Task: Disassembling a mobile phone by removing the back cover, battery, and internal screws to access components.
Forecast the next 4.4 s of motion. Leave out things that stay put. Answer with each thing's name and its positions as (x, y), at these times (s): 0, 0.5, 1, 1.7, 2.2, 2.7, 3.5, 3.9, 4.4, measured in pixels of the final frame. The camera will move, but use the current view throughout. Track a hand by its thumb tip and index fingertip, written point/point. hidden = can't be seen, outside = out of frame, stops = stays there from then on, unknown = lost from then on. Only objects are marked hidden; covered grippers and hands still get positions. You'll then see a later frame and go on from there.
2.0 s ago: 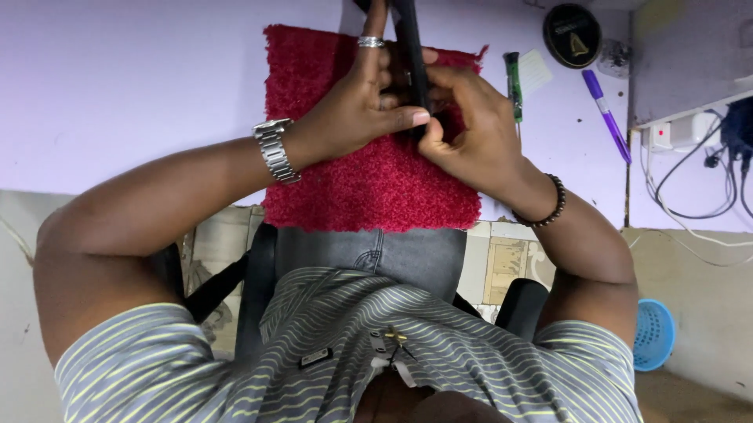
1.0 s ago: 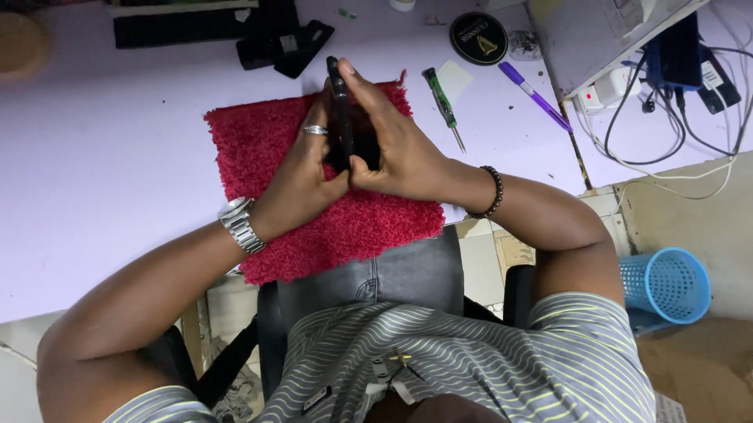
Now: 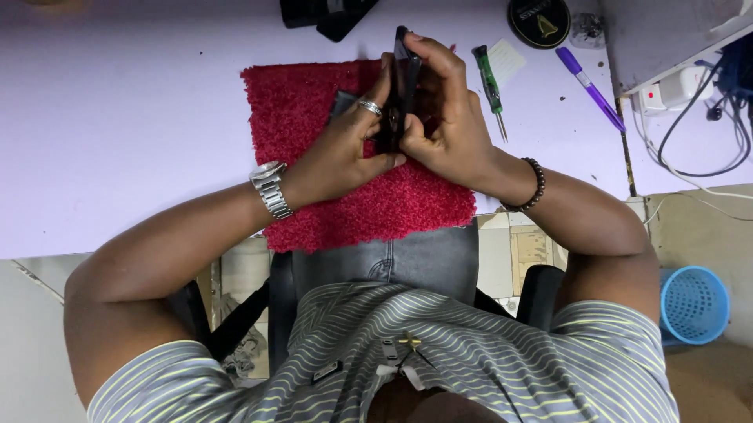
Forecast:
black phone body with screen: (402, 89) (407, 91) (406, 98) (391, 90) (356, 74) (357, 78) (356, 74) (352, 70) (366, 80)
phone front cover with keypad: (397, 89) (400, 91) (394, 101) (386, 90) (351, 77) (352, 80) (351, 75) (343, 75) (358, 87)
left hand: (411, 162)/(389, 60) (412, 161)/(390, 63) (402, 145)/(384, 75) (391, 125)/(369, 56) (347, 62)/(322, 22) (348, 65)/(331, 42) (342, 55)/(320, 26) (334, 55)/(330, 32) (351, 77)/(337, 21)
right hand: (403, 111)/(415, 46) (418, 99)/(424, 47) (406, 130)/(428, 66) (400, 123)/(420, 45) (388, 129)/(382, 79) (386, 125)/(379, 88) (381, 115)/(380, 75) (373, 121)/(379, 97) (383, 155)/(392, 78)

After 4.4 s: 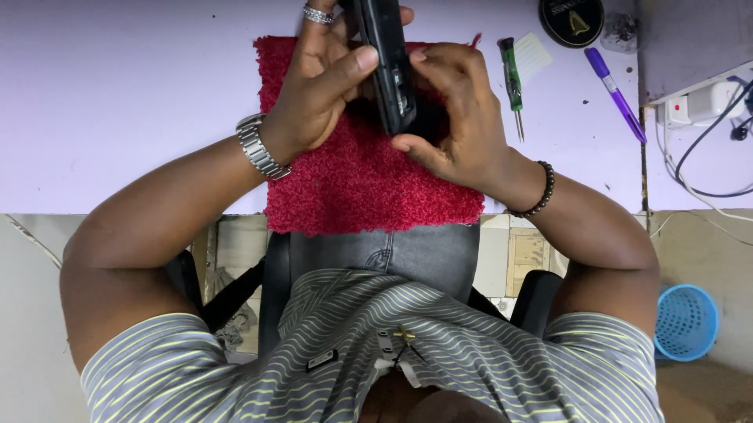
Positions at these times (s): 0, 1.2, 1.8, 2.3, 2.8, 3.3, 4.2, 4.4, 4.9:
black phone body with screen: (388, 61) (411, 46) (415, 51) (417, 53) (457, 53) (447, 51) (398, 157) (424, 153) (426, 161)
phone front cover with keypad: (379, 68) (376, 64) (377, 68) (375, 71) (367, 86) (305, 62) (255, 55) (294, 72) (294, 72)
blue and silver circuit board: hidden (418, 79) (423, 82) (426, 83) (459, 60) (453, 61) (435, 169) (456, 170) (456, 174)
left hand: (372, 57)/outside (367, 40)/outside (360, 42)/(353, 5) (358, 43)/(353, 12) (384, 67)/(383, 56) (328, 41)/(314, 63) (336, 15)/(325, 51) (370, 65)/(364, 65) (416, 198)/(439, 127)
right hand: (397, 143)/(416, 62) (454, 71)/(430, 20) (451, 77)/(434, 24) (454, 80)/(440, 29) (496, 54)/(480, 35) (483, 64)/(458, 19) (459, 142)/(407, 127) (481, 138)/(437, 131) (486, 144)/(451, 134)

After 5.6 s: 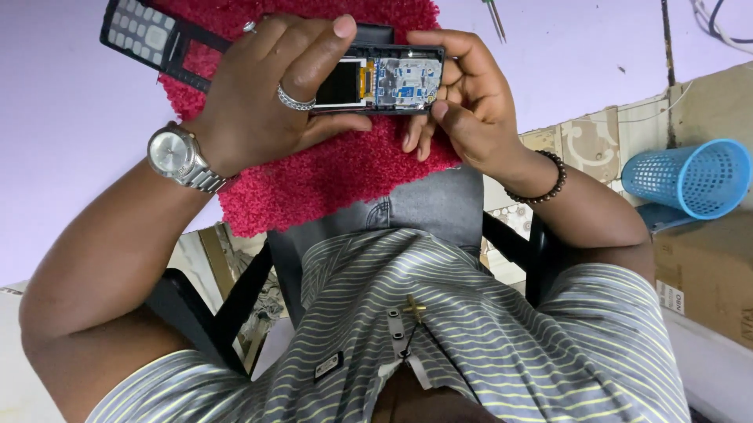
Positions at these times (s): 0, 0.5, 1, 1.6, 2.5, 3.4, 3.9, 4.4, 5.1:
black phone body with screen: (362, 80) (360, 81) (359, 77) (354, 75) (347, 102) (339, 100) (337, 102) (333, 108) (331, 108)
blue and silver circuit board: (406, 82) (402, 83) (403, 79) (393, 76) (377, 99) (370, 96) (370, 99) (364, 102) (362, 97)
left hand: (374, 126)/(343, 36) (368, 118)/(344, 47) (366, 123)/(338, 23) (376, 108)/(364, 30) (379, 120)/(376, 74) (375, 120)/(374, 67) (374, 126)/(371, 71) (371, 130)/(367, 78) (368, 118)/(358, 75)
right hand: (431, 100)/(415, 42) (428, 95)/(412, 47) (436, 90)/(414, 40) (422, 87)/(406, 39) (402, 107)/(377, 64) (387, 135)/(373, 57) (386, 136)/(376, 66) stops

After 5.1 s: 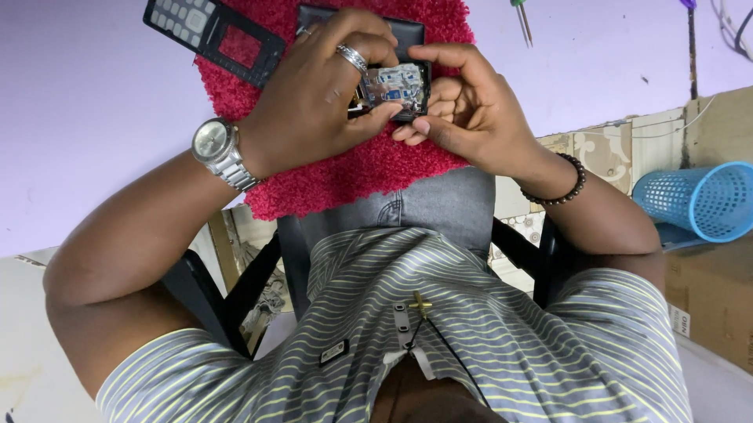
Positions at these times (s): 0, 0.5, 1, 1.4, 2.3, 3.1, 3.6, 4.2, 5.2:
black phone body with screen: (362, 94) (365, 92) (365, 93) (365, 91) (368, 91) (372, 83) (375, 87) (362, 86) (366, 76)
blue and silver circuit board: (394, 86) (397, 85) (398, 84) (396, 79) (398, 74) (394, 73) (399, 74) (390, 70) (388, 64)
left hand: (398, 107)/(392, 63) (400, 105)/(396, 62) (401, 104)/(398, 60) (399, 96)/(387, 52) (405, 94)/(385, 53) (400, 94)/(386, 51) (400, 93)/(377, 66) (397, 90)/(378, 50) (404, 112)/outside
right hand: (413, 124)/(413, 54) (416, 120)/(415, 49) (415, 120)/(414, 52) (415, 117)/(424, 39) (417, 98)/(423, 94) (418, 91)/(423, 92) (420, 103)/(434, 82) (492, 60)/(481, 45) (448, 67)/(446, 48)

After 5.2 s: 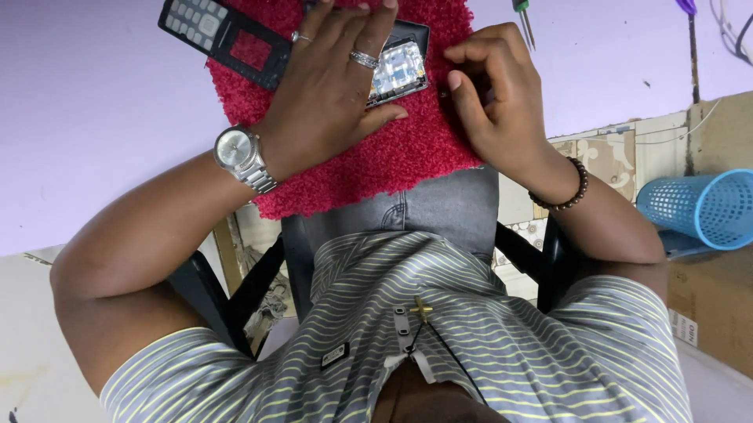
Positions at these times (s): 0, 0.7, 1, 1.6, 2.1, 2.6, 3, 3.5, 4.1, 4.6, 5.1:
black phone body with screen: (374, 80) (376, 76) (377, 79) (381, 85) (379, 83) (369, 83) (377, 81) (369, 109) (361, 115) stops
blue and silver circuit board: (395, 68) (402, 66) (404, 68) (409, 76) (407, 74) (393, 69) (385, 57) (359, 67) stops
left hand: (411, 115)/(392, 6) (401, 104)/(400, 11) (400, 102)/(408, 20) (402, 112)/(414, 40) (399, 108)/(410, 42) (410, 111)/(404, 42) (391, 79)/(401, 32) (362, 76)/(390, 34) (363, 81)/(383, 42) (355, 84)/(380, 47) (358, 86)/(383, 47)
right hand: (455, 70)/(453, 52) (444, 90)/(435, 71) (443, 97)/(437, 76) (432, 88)/(439, 81) (439, 91)/(435, 81) (430, 128)/(422, 78) (432, 135)/(423, 106) (439, 144)/(432, 137) stops

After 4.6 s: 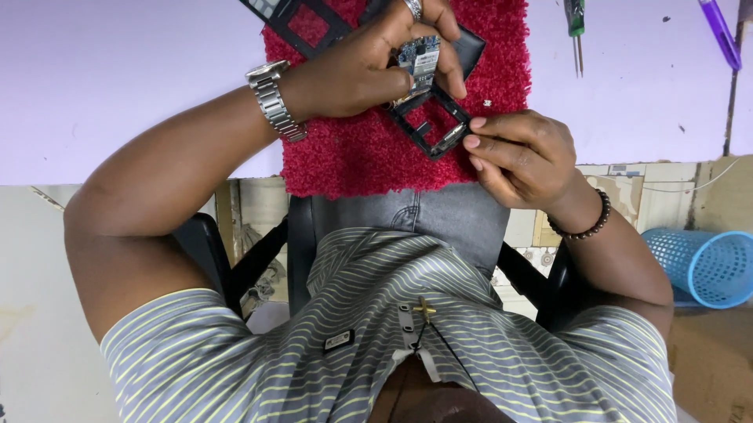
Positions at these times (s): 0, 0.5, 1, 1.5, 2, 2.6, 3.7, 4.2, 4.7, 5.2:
black phone body with screen: (412, 110) (413, 112) (415, 110) (467, 105) (497, 98) (490, 91) (472, 98) (471, 95) (468, 94) (462, 84)
blue and silver circuit board: (418, 65) (419, 64) (421, 66) (444, 84) (461, 84) (457, 99) (472, 100) (472, 89) (473, 86) (471, 61)
left hand: (413, 77)/(450, 44) (416, 79)/(452, 45) (415, 82)/(457, 44) (446, 123)/(487, 20) (455, 126)/(504, 34) (462, 137)/(498, 44) (461, 105)/(482, 96) (456, 94)/(468, 93) (457, 90)/(459, 95) (451, 68)/(446, 85)
right hand: (476, 152)/(472, 144) (476, 153)/(471, 145) (453, 151)/(466, 126) (474, 142)/(525, 95) (498, 145)/(564, 111) (538, 107)/(567, 28) (520, 79)/(509, 38) (517, 80)/(510, 42) (511, 85)/(511, 43) (517, 86)/(522, 37)

